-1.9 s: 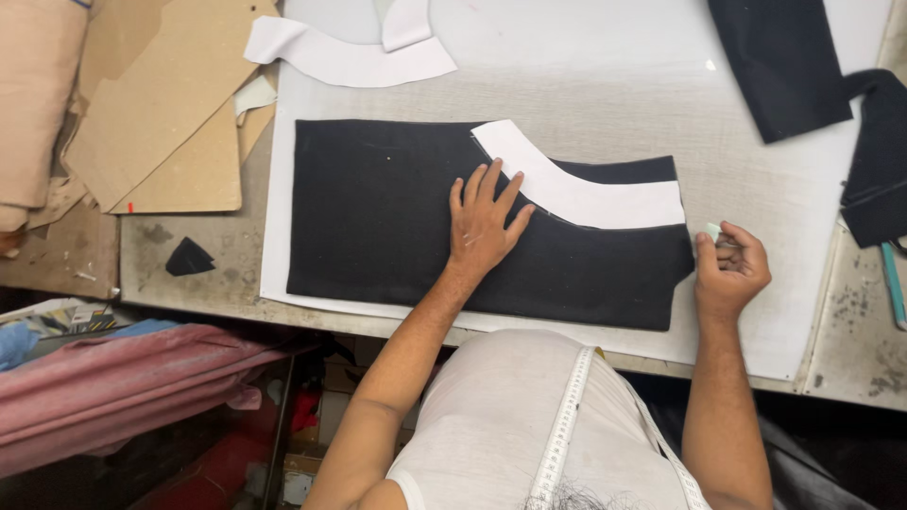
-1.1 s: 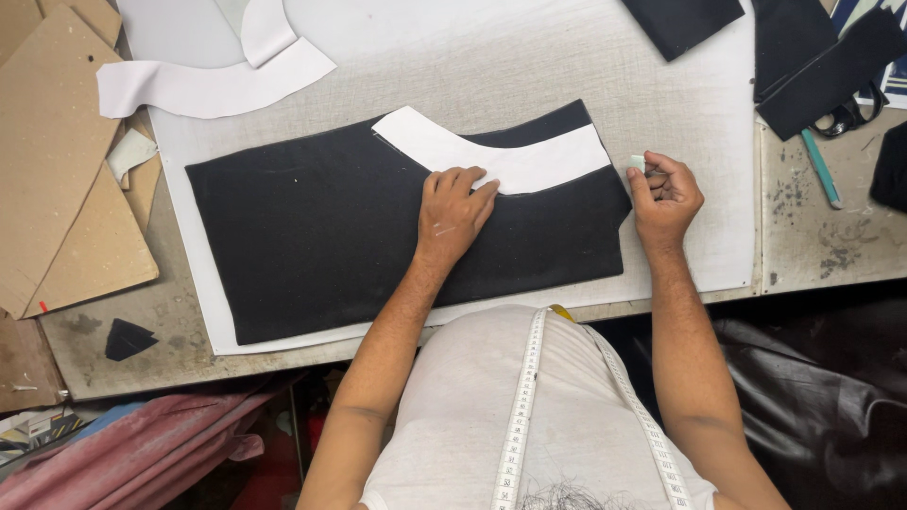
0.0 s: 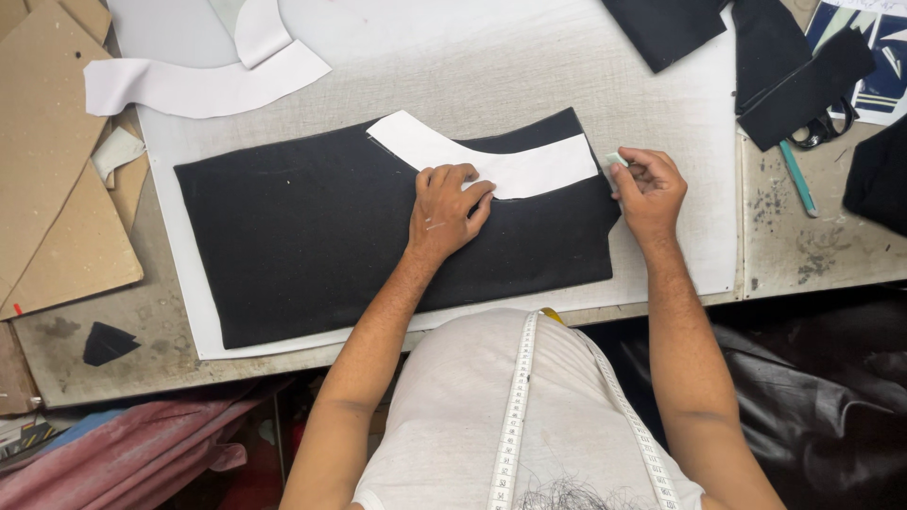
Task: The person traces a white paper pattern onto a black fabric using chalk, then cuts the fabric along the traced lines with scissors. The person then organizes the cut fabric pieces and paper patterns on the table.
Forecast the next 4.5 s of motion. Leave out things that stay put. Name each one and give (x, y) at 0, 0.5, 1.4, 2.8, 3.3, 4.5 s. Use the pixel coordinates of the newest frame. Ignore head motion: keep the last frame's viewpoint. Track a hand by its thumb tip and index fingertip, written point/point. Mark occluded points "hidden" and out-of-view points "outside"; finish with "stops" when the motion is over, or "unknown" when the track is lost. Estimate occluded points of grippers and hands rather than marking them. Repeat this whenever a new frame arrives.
curved white paper pattern: (485, 170) (475, 166) (480, 170) (276, 68) (162, 41) (162, 41)
pale tailor's chalk: (615, 162) (561, 136) (643, 161) (574, 176) (314, 144) (319, 150)
left hand: (488, 199)/(488, 190) (490, 204)/(489, 188) (368, 132)/(349, 115) (185, 39)/(153, 17) (337, 172)/(316, 141) (349, 181)/(317, 141)
right hand: (615, 165)/(620, 153) (579, 137)/(572, 130) (653, 171)/(655, 154) (587, 175)/(595, 166) (353, 148)/(354, 135) (363, 159)/(359, 150)

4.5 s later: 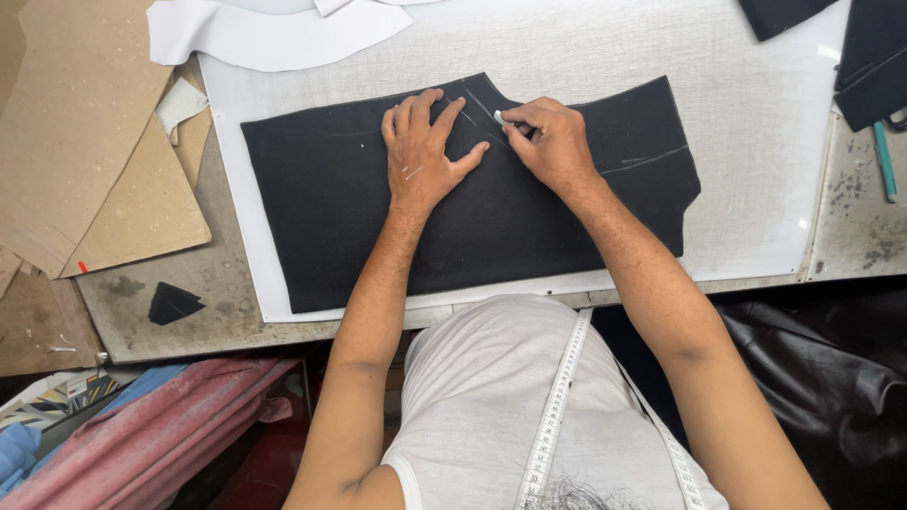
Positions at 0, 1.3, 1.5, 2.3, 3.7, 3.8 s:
pale tailor's chalk: (500, 118) (664, 140) (705, 116) (747, 129) outside outside
black-handled tailor's scissors: (897, 119) (897, 119) (897, 119) (897, 119) outside outside
left hand: (485, 150)/(459, 105) (483, 151)/(455, 107) (482, 149)/(453, 105) (478, 153)/(466, 127) (877, 210)/(892, 196) (828, 225)/(840, 213)
right hand: (508, 127)/(506, 118) (676, 136)/(676, 139) (713, 115)/(709, 123) (758, 138)/(768, 125) outside outside

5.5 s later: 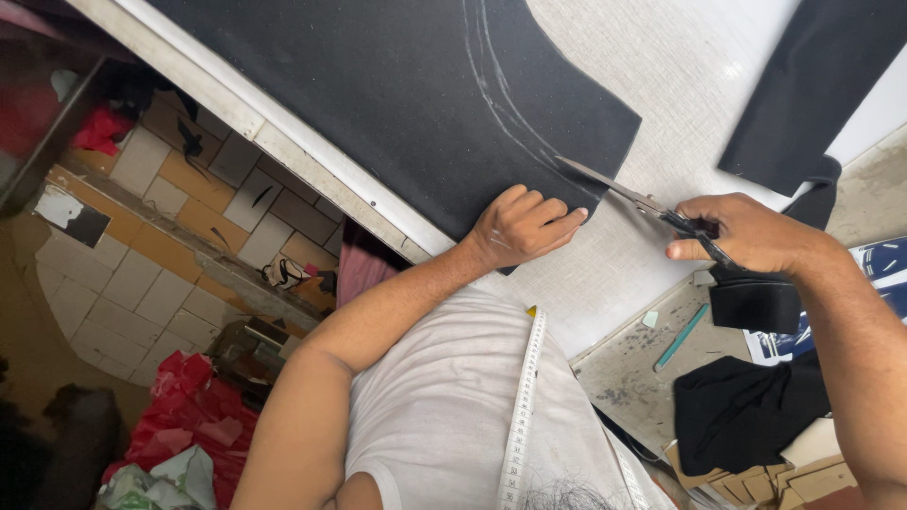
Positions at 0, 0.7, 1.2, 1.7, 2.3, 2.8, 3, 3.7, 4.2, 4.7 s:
black-handled tailor's scissors: (649, 207) (652, 202) (648, 201) (622, 188) (608, 193) (586, 177) (583, 180) (569, 163) (568, 163) (545, 139)
large black fabric panel: (404, 85) (412, 94) (408, 92) (404, 93) (399, 89) (399, 82) (397, 78) (379, 40) (379, 11) outside
left hand: (574, 219)/(579, 211) (579, 215)/(582, 208) (577, 215)/(580, 206) (578, 217)/(581, 209) (572, 218)/(577, 208) (568, 222)/(570, 212) (560, 222)/(561, 215) (545, 229)/(548, 223) (522, 229)/(525, 224) (472, 202)/(472, 196)
right hand: (667, 253)/(678, 233) (667, 240)/(687, 236) (664, 239)/(695, 246) (631, 226)/(653, 229) (612, 220)/(645, 246) (584, 207)/(610, 233) (583, 213)/(611, 241) (569, 197)/(585, 227) (562, 191)/(571, 226) (536, 176)/(550, 215)

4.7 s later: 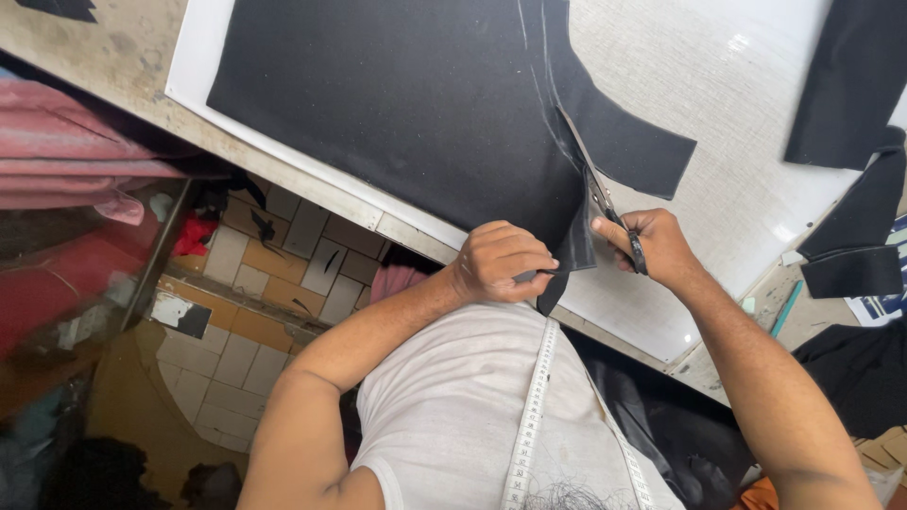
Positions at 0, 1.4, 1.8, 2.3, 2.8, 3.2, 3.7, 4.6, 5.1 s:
black-handled tailor's scissors: (599, 191) (534, 125) (532, 121) (527, 109) (516, 78) (502, 73) (496, 61) (718, 216) (704, 215)
large black fabric panel: (418, 106) (367, 32) (372, 37) (363, 28) (358, 22) (351, 16) (355, 8) (481, 64) (481, 64)
curved black fabric strip: (605, 125) (605, 125) (605, 125) (605, 125) (605, 125) (605, 125) (605, 125) (605, 125) (586, 66)
left hand: (548, 267)/(548, 263) (373, 174)/(369, 165) (350, 143)/(344, 137) (336, 135)/(330, 130) (332, 132)/(326, 127) (327, 127)/(321, 123) (327, 126)/(320, 124) (598, 145)/(634, 98) outside
right hand: (597, 222)/(619, 253) (520, 151)/(529, 192) (519, 143)/(525, 186) (507, 132)/(519, 175) (500, 100)/(504, 147) (485, 95)/(486, 144) (480, 82)/(478, 132) (687, 230)/(666, 248) (675, 228)/(674, 259)

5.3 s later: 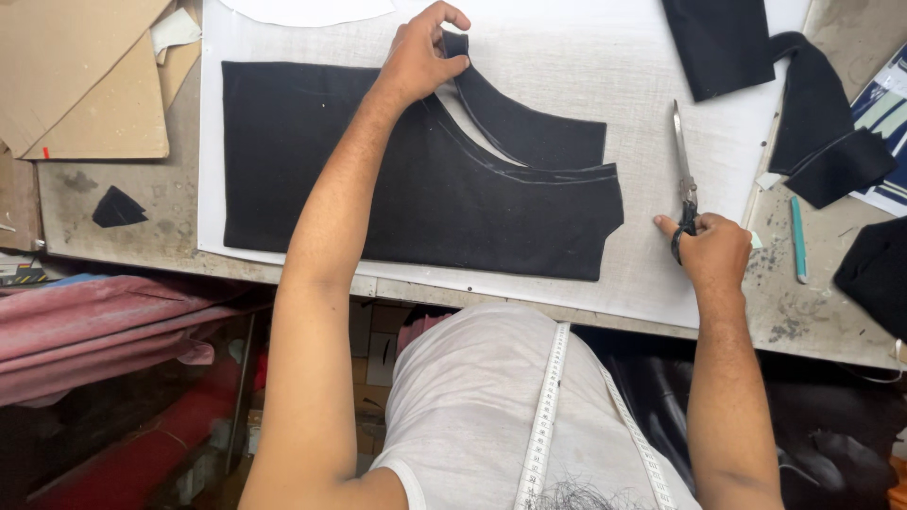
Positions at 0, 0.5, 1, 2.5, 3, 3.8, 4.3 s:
curved black fabric strip: (513, 127) (514, 118) (509, 116) (501, 106) (532, 105) (535, 96) (522, 79)
left hand: (464, 66)/(460, 32) (462, 54)/outside (515, 189)/(518, 168) (578, 128)/(569, 122) (606, 119)/(606, 102) (501, 30)/(489, 28) (523, 133)/(514, 122)

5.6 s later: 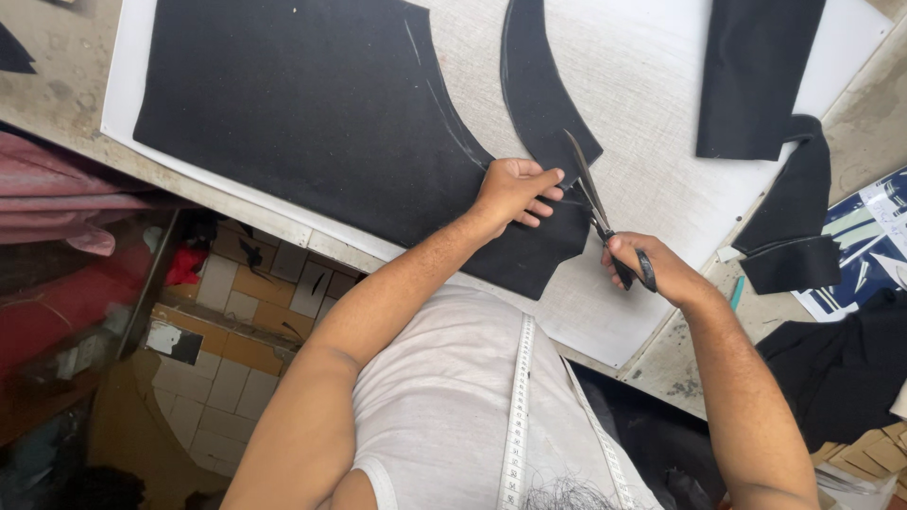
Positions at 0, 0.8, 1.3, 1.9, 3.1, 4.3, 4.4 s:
black-handled tailor's scissors: (598, 215) (593, 216) (591, 226) (590, 227) (581, 226) (559, 227) (553, 225)
curved black fabric strip: (534, 88) (533, 105) (532, 111) (533, 117) (535, 121) stops
left hand: (556, 175)/(550, 183) (555, 186)/(550, 197) (555, 190)/(550, 202) (551, 192)/(547, 205) (542, 184)/(541, 194) (519, 145)/(504, 130) (519, 146)/(501, 125)
right hand: (609, 237)/(607, 268) (598, 243)/(611, 269) (595, 250)/(609, 275) (590, 258)/(615, 281) (575, 251)/(598, 278) (569, 245)/(562, 278) (565, 248)/(556, 278)

